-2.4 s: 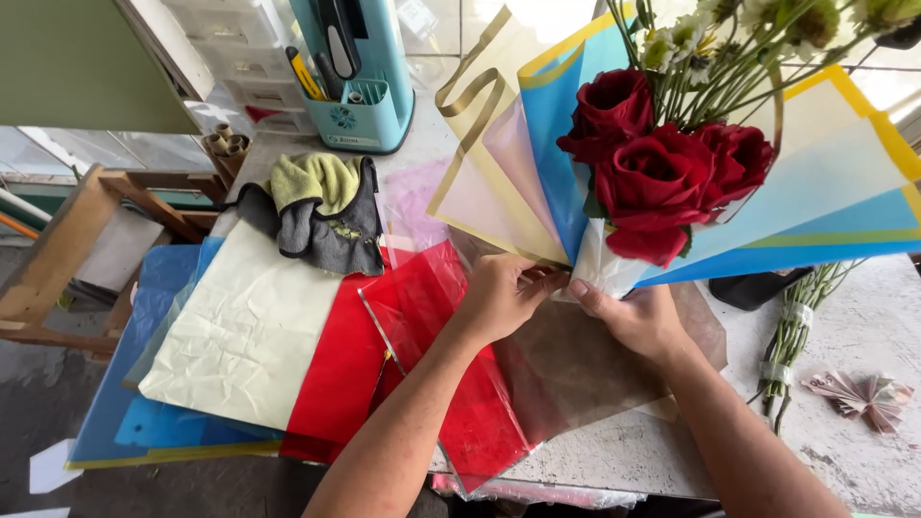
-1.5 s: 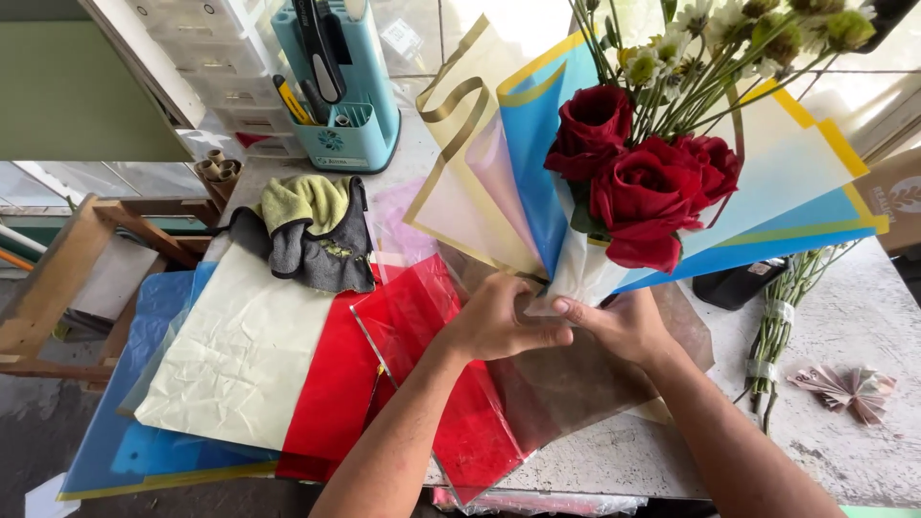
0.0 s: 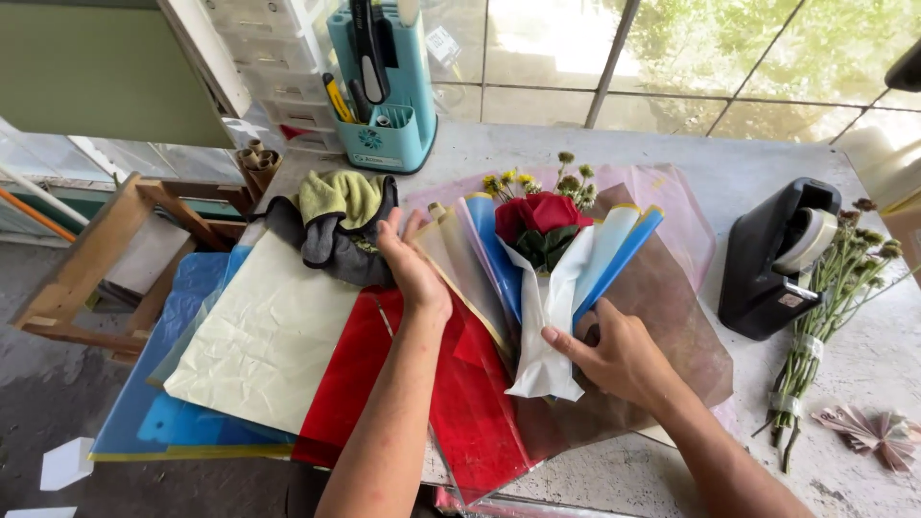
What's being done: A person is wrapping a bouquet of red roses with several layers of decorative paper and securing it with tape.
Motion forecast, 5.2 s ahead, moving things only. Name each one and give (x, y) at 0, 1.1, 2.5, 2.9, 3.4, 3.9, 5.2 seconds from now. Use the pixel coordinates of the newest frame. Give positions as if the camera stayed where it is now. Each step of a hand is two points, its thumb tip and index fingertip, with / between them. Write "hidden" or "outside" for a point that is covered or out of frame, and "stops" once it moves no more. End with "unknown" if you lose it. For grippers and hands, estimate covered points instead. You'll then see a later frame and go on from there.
left hand: (377, 220)/(394, 206) (478, 253)/(423, 208) (434, 213)/(426, 201) (397, 235)/(387, 204) (430, 244)/(402, 211) (466, 213)/(430, 185) (473, 236)/(481, 208)
right hand: (545, 321)/(588, 333) (593, 294)/(611, 343) (626, 268)/(654, 319) (620, 268)/(648, 316) (619, 274)/(624, 302) (678, 267)/(709, 252) unknown

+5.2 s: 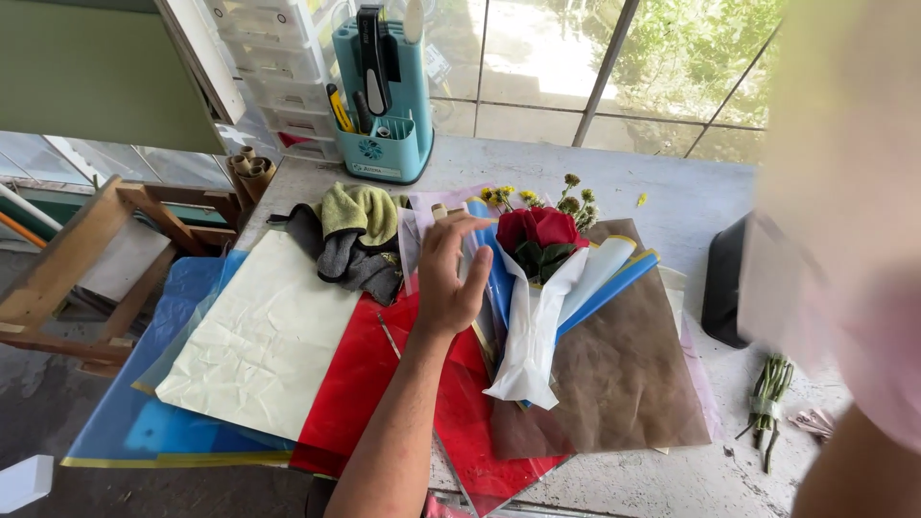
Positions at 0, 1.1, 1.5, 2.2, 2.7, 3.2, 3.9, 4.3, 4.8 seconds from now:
translucent pink wrapping sheet: hidden (580, 206) (594, 215) (527, 229) (544, 213) (516, 233) (533, 251) (537, 237) (537, 239)
left hand: (483, 247)/(488, 221) (510, 253)/(525, 217) (511, 249)/(529, 215) (496, 242)/(504, 206) (470, 228)/(483, 188) (474, 232)/(488, 200) (509, 240)/(510, 251) (531, 239)/(540, 253) (544, 266)/(552, 285)

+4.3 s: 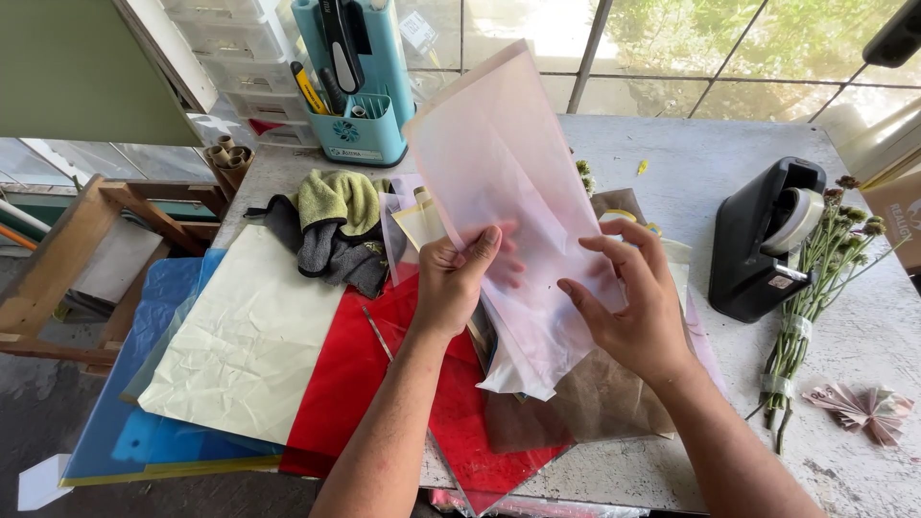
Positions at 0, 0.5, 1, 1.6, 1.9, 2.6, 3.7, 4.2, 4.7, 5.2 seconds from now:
translucent pink wrapping sheet: (518, 223) (520, 225) (496, 229) (491, 229) (517, 235) (539, 241) (558, 307) (567, 324) (564, 321) (555, 288)
left hand: (512, 227)/(523, 240) (530, 253)/(540, 272) (553, 291)/(552, 244) (553, 299)/(543, 273) (553, 277)/(542, 228) (543, 260)/(561, 242) (493, 256)/(470, 193) (487, 241)/(463, 253) (488, 260)/(471, 286) (481, 241)/(441, 188)
right hand: (561, 284)/(587, 237) (497, 336)/(540, 263) (527, 312)/(522, 268) (533, 316)/(506, 294) (573, 280)/(539, 273) (568, 288)/(609, 236) (583, 313)/(617, 328) (606, 325)/(579, 291) (593, 334)/(571, 279) (594, 301)/(589, 261)

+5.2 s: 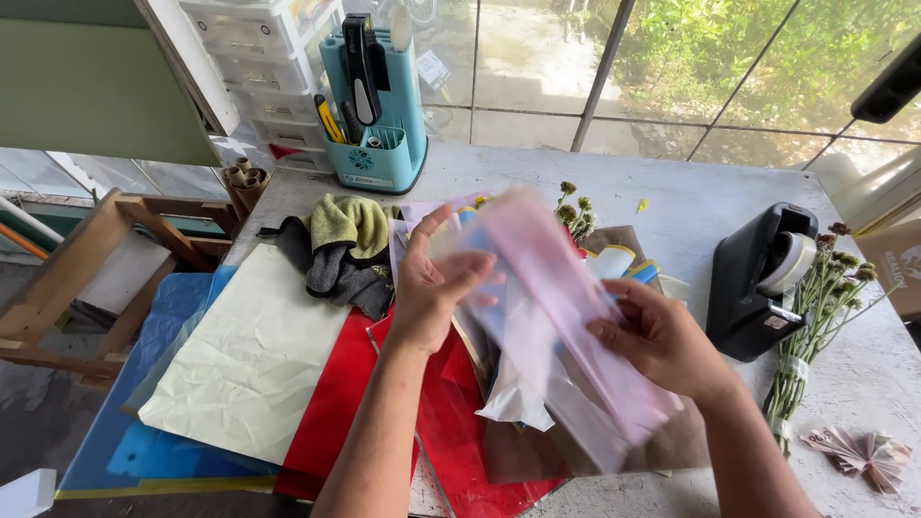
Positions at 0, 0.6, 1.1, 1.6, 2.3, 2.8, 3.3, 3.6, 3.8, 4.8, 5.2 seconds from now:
translucent pink wrapping sheet: (558, 317) (537, 292) (536, 292) (535, 292) (550, 304) (552, 308) (555, 310) (556, 311) (559, 313) (581, 340) (581, 343)
left hand: (490, 268)/(453, 216) (550, 290)/(527, 258) (532, 275)/(525, 261) (535, 278)/(520, 256) (529, 294)/(502, 234) (537, 288)/(525, 258) (541, 290)/(534, 261) (529, 285)/(522, 259) (535, 287)/(522, 249) (545, 287)/(534, 248) (535, 281)/(526, 265)
right hand: (597, 331)/(592, 292) (565, 330)/(570, 313) (573, 315)/(592, 344) (567, 326)/(587, 292) (596, 310)/(600, 306) (595, 309)/(603, 287) (599, 309)/(604, 317) (586, 314)/(597, 303) (587, 318)/(598, 319) (598, 306)/(601, 320) (594, 310)/(614, 312)

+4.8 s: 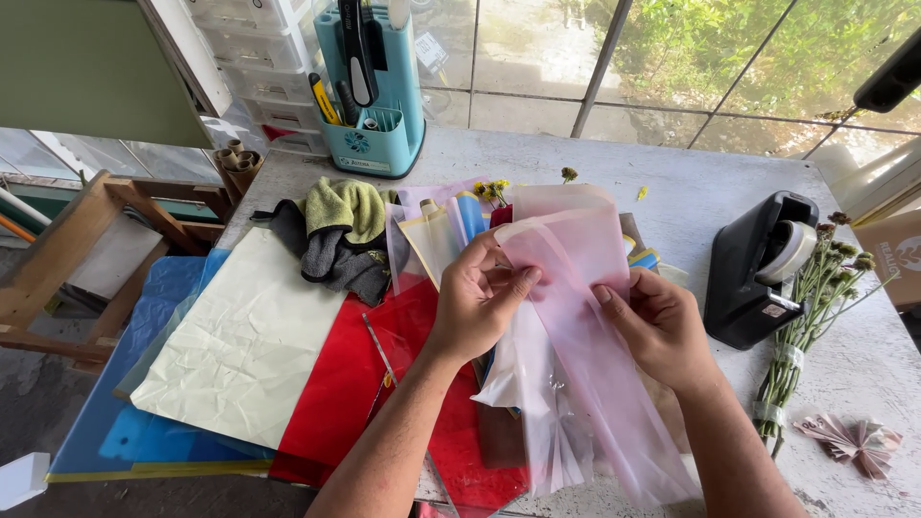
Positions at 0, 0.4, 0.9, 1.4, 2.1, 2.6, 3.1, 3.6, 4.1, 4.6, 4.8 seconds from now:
translucent pink wrapping sheet: (578, 328) (578, 331) (577, 378) (576, 367) (571, 346) (567, 336) (582, 307) (624, 289) stops
left hand: (543, 274)/(532, 235) (532, 268)/(524, 251) (568, 312)/(568, 286) (562, 296)/(554, 287) (540, 277)/(548, 275) (555, 286)/(545, 248) (557, 290)/(534, 245) (442, 231)/(387, 210) (436, 243)/(413, 228) (438, 243)/(439, 235) (438, 245)/(437, 230)
right hand: (596, 294)/(599, 308) (591, 298)/(611, 300) (638, 296)/(629, 274) (623, 286)/(644, 261) (613, 272)/(619, 282) (596, 293)/(590, 269) (557, 312)/(575, 293) (607, 283)/(617, 271) (617, 273)/(627, 272) stops

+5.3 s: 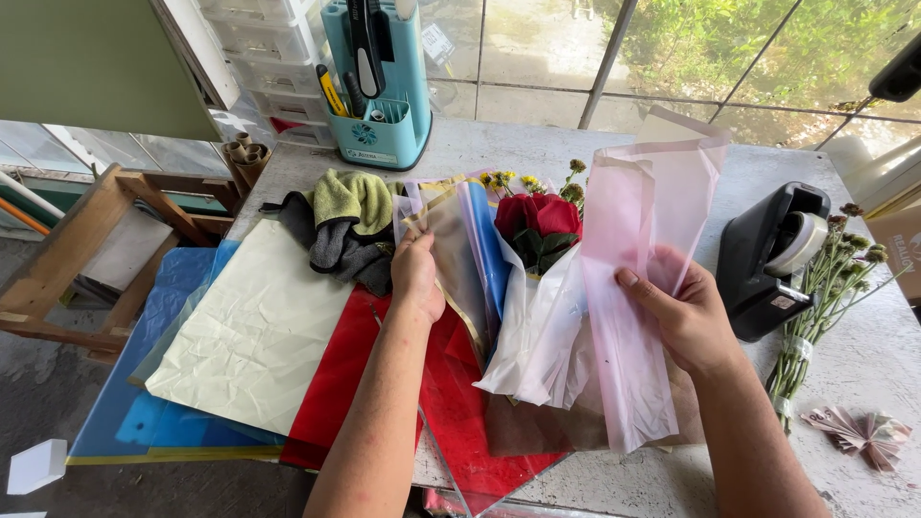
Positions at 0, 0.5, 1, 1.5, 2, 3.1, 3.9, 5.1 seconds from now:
translucent pink wrapping sheet: (633, 276) (631, 277) (628, 277) (638, 274) (668, 292) (596, 279) (601, 264) (613, 230)
left hand: (428, 230)/(429, 215) (425, 233)/(426, 217) (425, 234)/(424, 219) (428, 233)/(418, 221) (459, 240)/(445, 237) (575, 280)/(560, 297) (564, 265)/(586, 276) (559, 286)/(592, 248)
right hand: (619, 271)/(627, 270) (618, 272)/(625, 272) (621, 272)/(625, 275) (625, 267)/(633, 272) (679, 269)/(703, 256) (599, 290)/(608, 272) (640, 278)/(641, 293) (581, 324)/(612, 272)

